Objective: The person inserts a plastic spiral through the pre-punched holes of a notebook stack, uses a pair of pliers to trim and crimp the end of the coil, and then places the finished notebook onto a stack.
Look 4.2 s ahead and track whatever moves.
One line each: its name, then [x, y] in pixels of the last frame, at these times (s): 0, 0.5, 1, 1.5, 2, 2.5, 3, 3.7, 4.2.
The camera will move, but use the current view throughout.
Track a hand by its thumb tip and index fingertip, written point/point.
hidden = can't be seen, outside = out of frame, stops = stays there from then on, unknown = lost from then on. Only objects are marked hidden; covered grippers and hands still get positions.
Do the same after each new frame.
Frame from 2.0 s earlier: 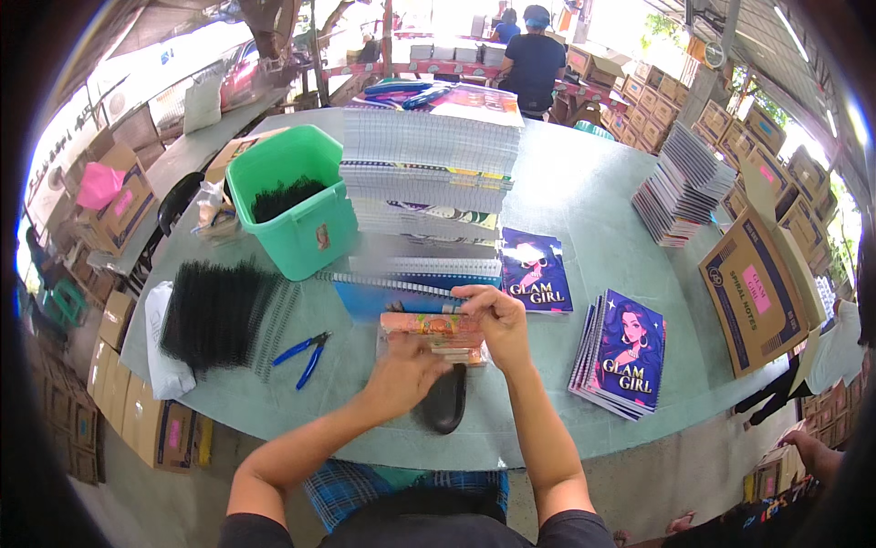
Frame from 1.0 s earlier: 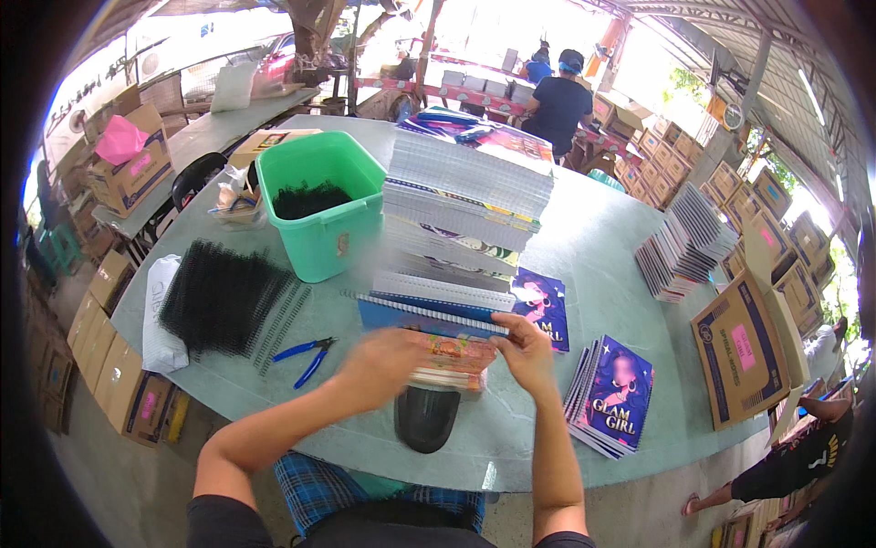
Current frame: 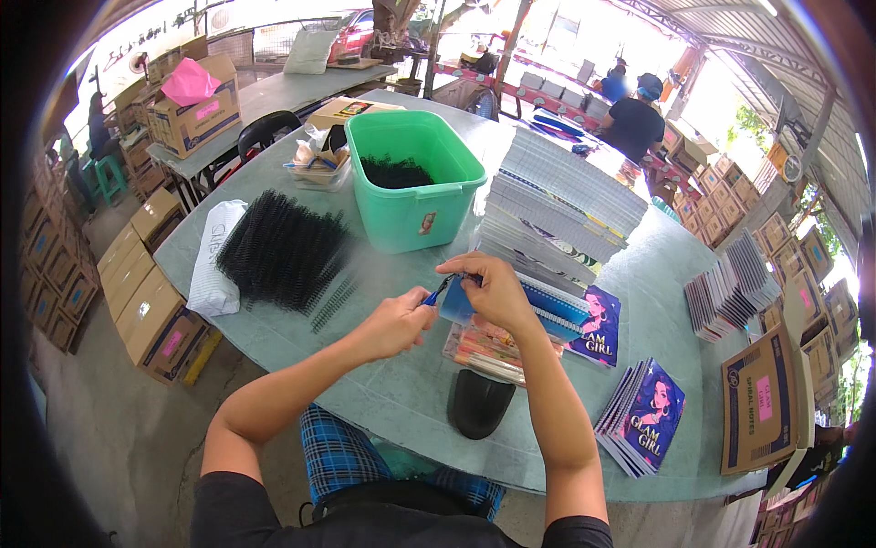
blue-handled pliers: [433, 296] [427, 292] [428, 303] [404, 255] [373, 122] [393, 320] [373, 322] stops
Glam Girl notebook: [523, 310] [523, 311] [528, 313] [524, 318] [522, 316] [654, 312] [658, 423] [655, 412] [655, 412]
left hand: [435, 310]/[433, 312] [442, 300]/[425, 316] [439, 309]/[433, 324] [426, 278]/[424, 277] [382, 134]/[369, 133] [379, 320]/[366, 304] [313, 303]/[310, 289] [318, 286]/[313, 283] [387, 272]/[392, 253]
right hand: [470, 282]/[441, 270] [460, 285]/[438, 271] [461, 285]/[465, 272] [446, 299]/[445, 286] [450, 300]/[452, 290] [675, 322]/[684, 310] [666, 438]/[682, 432] [651, 379]/[666, 363] [466, 291]/[475, 275]

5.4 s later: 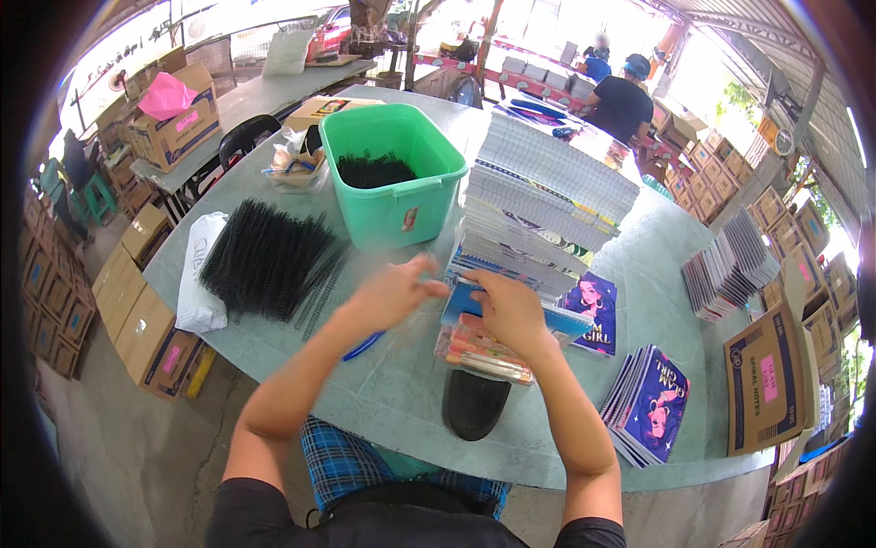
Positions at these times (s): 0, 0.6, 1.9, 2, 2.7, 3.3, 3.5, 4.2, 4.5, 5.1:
black rubber pad: [475, 406] [475, 406] [429, 353] [433, 337] [461, 346] [480, 316] [474, 354] [507, 327] [515, 343] [492, 401]
Glam Girl notebook: [517, 312] [521, 314] [510, 312] [511, 309] [513, 311] [522, 311] [510, 305] [530, 309] [517, 303] [500, 314]
black spiral coil: hidden [439, 286] [435, 280] [435, 280] [485, 282] [501, 283] [491, 278] [514, 285] [525, 290] [481, 299]
left hand: [433, 285]/[424, 281] [456, 330]/[446, 308] [425, 334]/[437, 308] [422, 319]/[432, 290] [454, 312]/[472, 290] [470, 280]/[487, 249] [481, 315]/[497, 292] [496, 317]/[514, 295] [507, 313]/[520, 294] [543, 347]/[554, 329]
right hand: [473, 302]/[470, 280] [455, 289]/[461, 274] [488, 299]/[485, 290] [489, 300]/[486, 291] [556, 317]/[558, 313] [552, 305]/[551, 305] [550, 311]/[548, 310] [582, 310]/[548, 308] [575, 311]/[547, 311] [546, 326]/[542, 315]

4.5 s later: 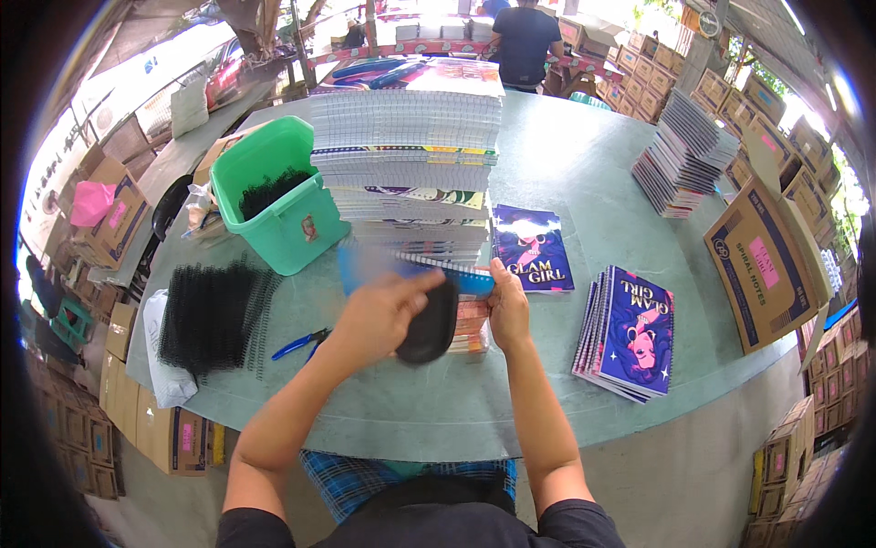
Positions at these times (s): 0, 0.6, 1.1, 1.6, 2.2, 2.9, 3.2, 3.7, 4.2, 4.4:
blue-handled pliers: [302, 344] [302, 344] [302, 344] [328, 342] [330, 297] [293, 304] [301, 223] [276, 269] [303, 290] [306, 312]
black rubber pad: [428, 322] [439, 384] stops
Glam Girl notebook: [431, 274] [406, 295] [406, 284] [414, 284] [416, 292] [425, 292] [430, 291] [575, 244] [642, 328] [636, 325]
black spiral coil: [424, 260] [385, 286] hidden hidden hidden hidden hidden hidden hidden hidden
left hand: [407, 293]/[416, 268] [461, 316]/[466, 292] [477, 298]/[483, 275] [319, 361]/[318, 340] [332, 306]/[339, 304] [313, 300]/[319, 303] [311, 222]/[308, 222] [288, 271]/[279, 264] [320, 294]/[314, 286] [320, 318]/[306, 304]
right hand: [497, 261]/[469, 271] [464, 290]/[456, 279] [473, 293]/[470, 276] [358, 270]/[351, 251] [346, 278]/[328, 276] [351, 287]/[344, 275] [357, 293]/[346, 283] [611, 255]/[621, 236] [603, 297]/[616, 297] [593, 275]/[607, 287]

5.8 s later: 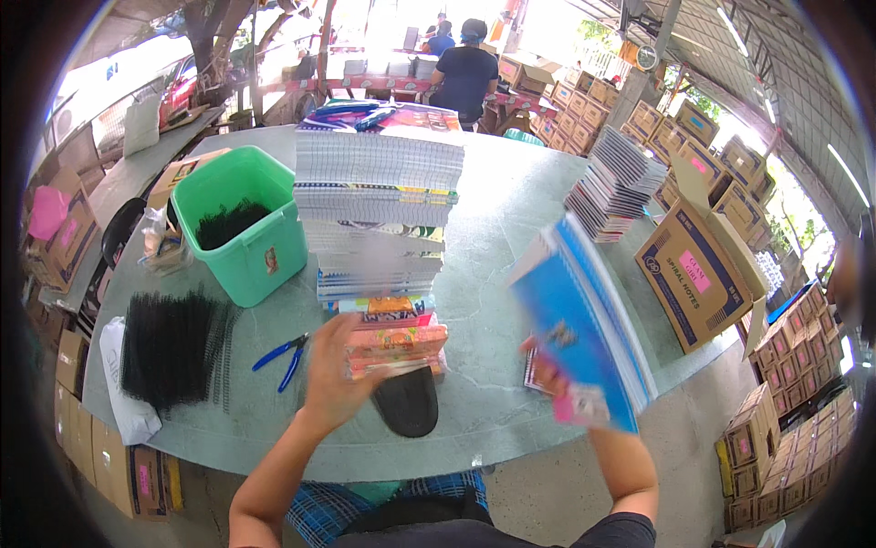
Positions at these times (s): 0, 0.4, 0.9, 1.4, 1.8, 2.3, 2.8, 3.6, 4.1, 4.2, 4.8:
black rubber pad: [407, 401] [407, 401] [407, 401] [407, 401] [407, 401] [407, 401] [407, 401] [407, 401] [415, 426] [386, 400] [300, 335]
bundle of unbound notebooks: [582, 329] [419, 306] [390, 295] [382, 311] [382, 311] [388, 292] stops
Glam Girl notebook: hidden hidden hidden hidden hidden [387, 325] [404, 314] [389, 317] [396, 317] [373, 319] [379, 318]
black spiral coil: hidden hidden hidden hidden hidden [212, 347] [248, 392] [296, 325] [289, 323] [328, 309] [341, 318]
left hand: [375, 366]/[354, 324] [361, 332]/[350, 296] [338, 310]/[329, 285] [321, 300]/[317, 285] [220, 377]/[211, 380] [182, 307]/[181, 287] [311, 329]/[307, 328] [290, 323]/[283, 320] [414, 397]/[398, 372] [376, 394]/[359, 376] [296, 338]/[295, 308]
right hand: [574, 327]/[527, 347] [511, 313]/[459, 321] [444, 305]/[457, 269] [439, 281]/[442, 278] [439, 279]/[446, 268] [353, 347]/[342, 333] [325, 324]/[333, 308] [321, 317]/[325, 310] [335, 323]/[337, 308] [366, 322]/[374, 309] [385, 314]/[387, 309]

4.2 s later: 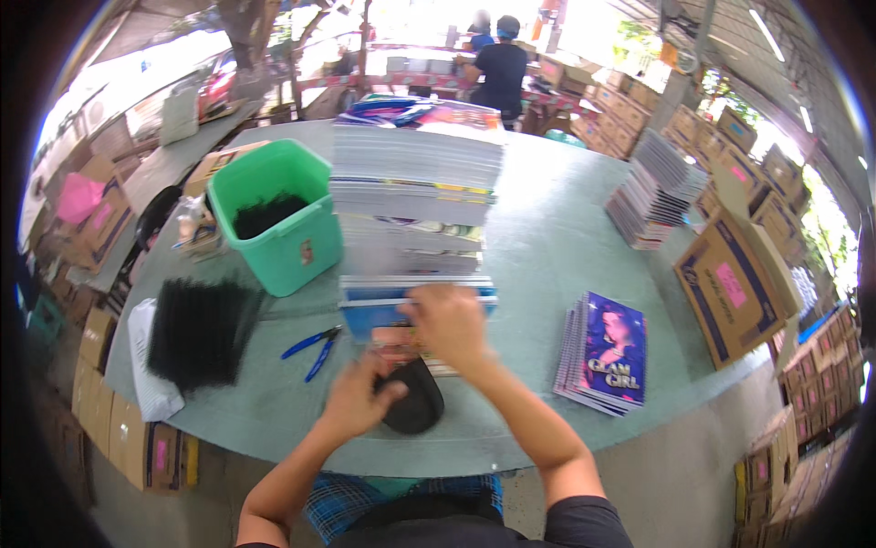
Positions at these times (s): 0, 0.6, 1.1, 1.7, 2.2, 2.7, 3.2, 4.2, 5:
black rubber pad: [411, 397] [328, 328] [371, 357] [375, 315] [414, 348] [426, 321] [423, 412] stops
Glam Girl notebook: [404, 315] [407, 315] [408, 315] [428, 314] [430, 315] [437, 307] [407, 323] [399, 318] [416, 322]
black spiral coil: [359, 303] [371, 312] [325, 315] [419, 306] [358, 312] [446, 302] [389, 313] [388, 308] hidden
left hand: [402, 391]/[386, 372] [324, 330]/[325, 301] [342, 342]/[357, 313] [365, 328]/[378, 319] [384, 330]/[399, 301] [394, 308]/[406, 272] [434, 376]/[437, 354] [475, 329]/[478, 316] [301, 368]/[300, 347]
right hand: [397, 318]/[405, 305] [416, 312]/[418, 306] [422, 309]/[416, 301] [457, 308]/[457, 304] [449, 307]/[446, 304] [473, 297]/[446, 301] [447, 318]/[448, 307] [469, 327]/[463, 313] [351, 320]/[351, 301]

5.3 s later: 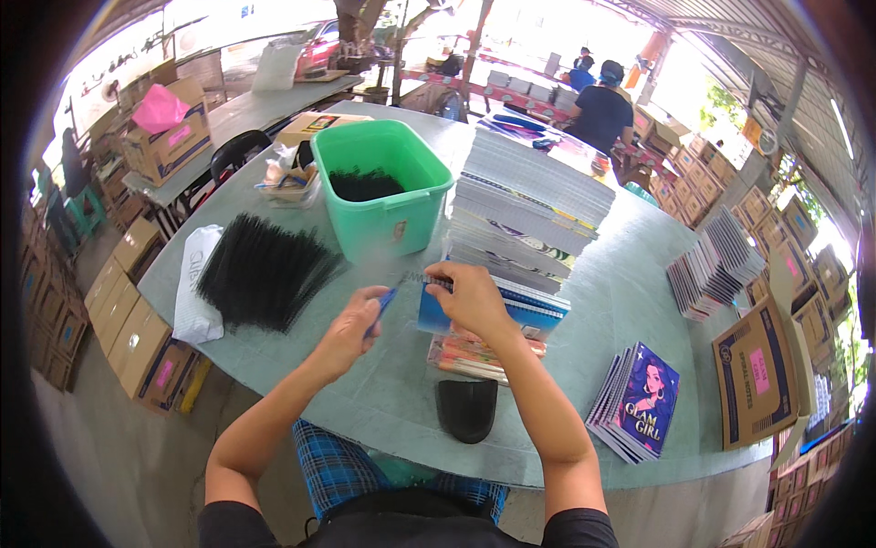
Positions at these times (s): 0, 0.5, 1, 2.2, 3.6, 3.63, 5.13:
blue-handled pliers: [385, 301] [400, 316] [401, 305] [360, 191] [358, 332] [358, 332] hidden
Glam Girl notebook: [490, 316] [487, 314] [492, 318] [498, 332] [653, 397] stops
left hand: [383, 310]/[387, 304] [406, 314]/[414, 306] [414, 315]/[401, 316] [374, 207]/[367, 194] [297, 287]/[289, 281] [297, 283]/[289, 278] [411, 296]/[403, 282]
right hand: [434, 287]/[429, 272] [435, 290]/[416, 274] [432, 295]/[416, 284] [427, 322]/[428, 312] [642, 371]/[652, 362] [620, 357]/[630, 346] [428, 296]/[433, 285]

